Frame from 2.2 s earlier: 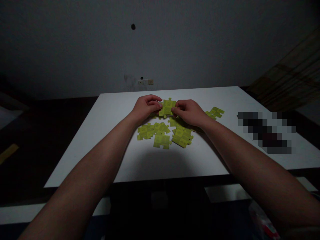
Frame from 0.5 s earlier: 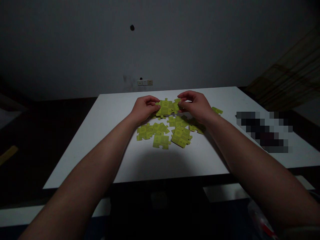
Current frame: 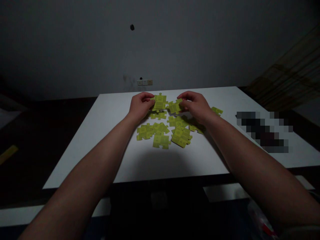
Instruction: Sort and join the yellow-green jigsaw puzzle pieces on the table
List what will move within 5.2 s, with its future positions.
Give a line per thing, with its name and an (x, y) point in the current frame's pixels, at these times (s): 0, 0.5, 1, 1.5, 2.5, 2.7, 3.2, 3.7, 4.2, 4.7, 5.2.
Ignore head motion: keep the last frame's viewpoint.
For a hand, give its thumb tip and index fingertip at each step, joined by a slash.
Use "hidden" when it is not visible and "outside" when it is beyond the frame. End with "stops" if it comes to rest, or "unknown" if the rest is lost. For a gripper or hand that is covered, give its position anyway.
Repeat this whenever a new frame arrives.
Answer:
stack of yellow-green puzzle pieces: (159, 103) (163, 104) (166, 107) (160, 102) (161, 103) (161, 103) (163, 103) (166, 107) (166, 106) (155, 100) (157, 101)
yellow-green puzzle piece: (178, 122) (178, 122) (178, 122) (175, 122) (173, 112) (172, 107) (171, 108) hidden hidden hidden hidden
left hand: (155, 102)/(153, 98) (159, 104)/(157, 100) (163, 107)/(159, 102) (157, 101)/(153, 98) (157, 103)/(155, 99) (157, 103)/(155, 99) (159, 103)/(156, 99) (162, 106)/(159, 101) (162, 105)/(158, 100) (151, 98)/(147, 95) (154, 99)/(150, 96)
right hand: (177, 102)/(177, 99) (174, 104)/(175, 101) (170, 109)/(173, 106) (174, 114)/(173, 113) (172, 105)/(175, 101) (174, 102)/(177, 97) (172, 103)/(175, 102) (170, 105)/(174, 105) (171, 103)/(174, 104) (165, 126)/(161, 121) (167, 120)/(165, 117)

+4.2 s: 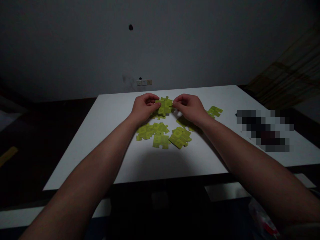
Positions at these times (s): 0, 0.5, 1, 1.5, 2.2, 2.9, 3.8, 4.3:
stack of yellow-green puzzle pieces: (165, 106) (154, 100) (156, 101) (167, 110) (165, 110) (163, 106) stops
left hand: (161, 105)/(158, 100) (151, 98)/(147, 95) (153, 99)/(149, 96) (166, 108)/(160, 105) (163, 106)/(158, 103) (159, 101)/(155, 99) (161, 103)/(156, 100) (162, 103)/(156, 100)
right hand: (170, 103)/(173, 104) (165, 126)/(161, 121) (167, 120)/(165, 116) (168, 112)/(171, 111) (171, 110)/(171, 106) (172, 113)/(169, 106) (168, 110)/(172, 113) (169, 110)/(171, 113)

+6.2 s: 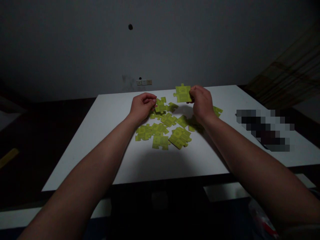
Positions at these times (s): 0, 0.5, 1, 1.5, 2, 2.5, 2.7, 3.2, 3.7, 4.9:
stack of yellow-green puzzle pieces: (183, 94) (169, 109) (173, 112) (168, 119) stops
yellow-green puzzle piece: hidden hidden (152, 110) (148, 108) (150, 107) (147, 106) stops
yellow-green puzzle piece: (143, 133) (143, 133) (143, 133) (143, 133) (143, 133) (143, 133) (143, 133) (143, 133) hidden (127, 141)
yellow-green puzzle piece: hidden hidden hidden hidden hidden (194, 122) (194, 119) (195, 125) (197, 130) (202, 131)
left hand: (158, 100)/(155, 99) (166, 106)/(162, 104) (146, 108)/(150, 105) (151, 119)/(149, 103) (151, 113)/(153, 105) (149, 110)/(150, 105) (148, 110)/(150, 104) (146, 106)/(146, 103) (152, 142)/(149, 129) (130, 145)/(131, 133)
right hand: (189, 87)/(192, 98) (169, 106)/(171, 103) (175, 108)/(170, 107) (170, 119)/(165, 118) (174, 123)/(168, 122) (195, 100)/(187, 100) (198, 122)/(192, 115) (198, 130)/(194, 123) (200, 136)/(195, 123) (197, 134)/(199, 123)

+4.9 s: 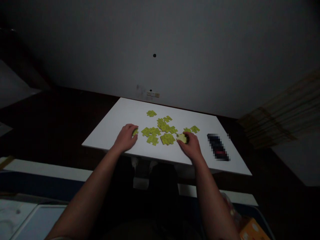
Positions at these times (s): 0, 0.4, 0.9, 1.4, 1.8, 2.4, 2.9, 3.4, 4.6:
yellow-green puzzle piece: (146, 132) (146, 132) (146, 132) (147, 133) (146, 134) (137, 126) (139, 126) (135, 126) (135, 126)
yellow-green puzzle piece: (182, 138) (197, 136) (181, 138) (183, 137) (186, 135) (187, 136) (181, 143) (180, 147) (180, 147)
left hand: (136, 135)/(138, 128) (137, 135)/(139, 129) (138, 135)/(139, 129) (151, 137)/(151, 129) (147, 137)/(149, 129) (138, 128)/(139, 122) (140, 133)/(142, 128) (151, 143)/(148, 134) (150, 129)/(151, 121)
right hand: (179, 139)/(182, 133) (197, 136)/(199, 132) (180, 140)/(182, 135) (184, 138)/(187, 135) (191, 137)/(193, 133) (191, 139)/(191, 133) (181, 145)/(178, 144) (183, 143)/(180, 143) (184, 141)/(181, 141)

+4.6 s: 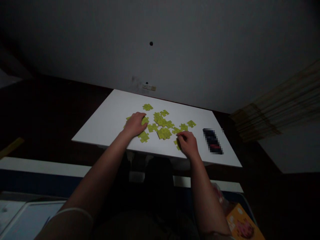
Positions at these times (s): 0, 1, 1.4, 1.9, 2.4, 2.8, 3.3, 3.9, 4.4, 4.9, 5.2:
yellow-green puzzle piece: (164, 133) (153, 125) (146, 130) (134, 126) (123, 134) (123, 133) (150, 133) (153, 131) (152, 129) hidden hidden
yellow-green puzzle piece: hidden (165, 132) (165, 132) (165, 130) (165, 130) (173, 129) (171, 137) (171, 142) (155, 136) (154, 136) (159, 137)
left hand: (147, 124)/(147, 116) (150, 127)/(151, 125) (142, 132)/(139, 131) (132, 124)/(131, 125) (118, 131)/(119, 131) (118, 130)/(120, 129) (147, 133)/(149, 132) (151, 131)/(151, 130) (153, 132)/(151, 130) (153, 139)/(157, 130) (156, 144)/(164, 136)
right hand: (180, 137)/(177, 136) (179, 136)/(177, 136) (179, 136)/(177, 136) (169, 135)/(169, 128) (166, 135)/(168, 126) (177, 131)/(176, 130) (168, 137)/(167, 136) (166, 142)/(167, 137) (157, 144)/(151, 131) (181, 130)/(178, 119) (189, 126)/(189, 123)

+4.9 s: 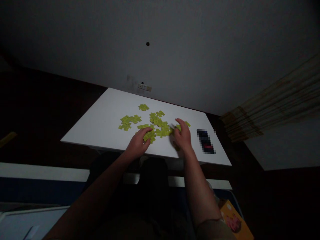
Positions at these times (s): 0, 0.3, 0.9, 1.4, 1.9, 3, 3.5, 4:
puzzle piece with blue picture side: (187, 125) (185, 125) (166, 121) (146, 133) (145, 134) stops
left hand: (149, 140)/(152, 130) (152, 144)/(160, 137) (147, 135)/(149, 127) (145, 135)/(146, 127) (144, 135)/(146, 129) (144, 137)/(148, 131) stops
right hand: (176, 130)/(174, 120) (183, 127)/(183, 124) (168, 128)/(166, 128) (162, 138)/(156, 133) (161, 137)/(162, 132) (155, 125)/(156, 118) (162, 123)/(158, 121) (181, 127)/(178, 121)

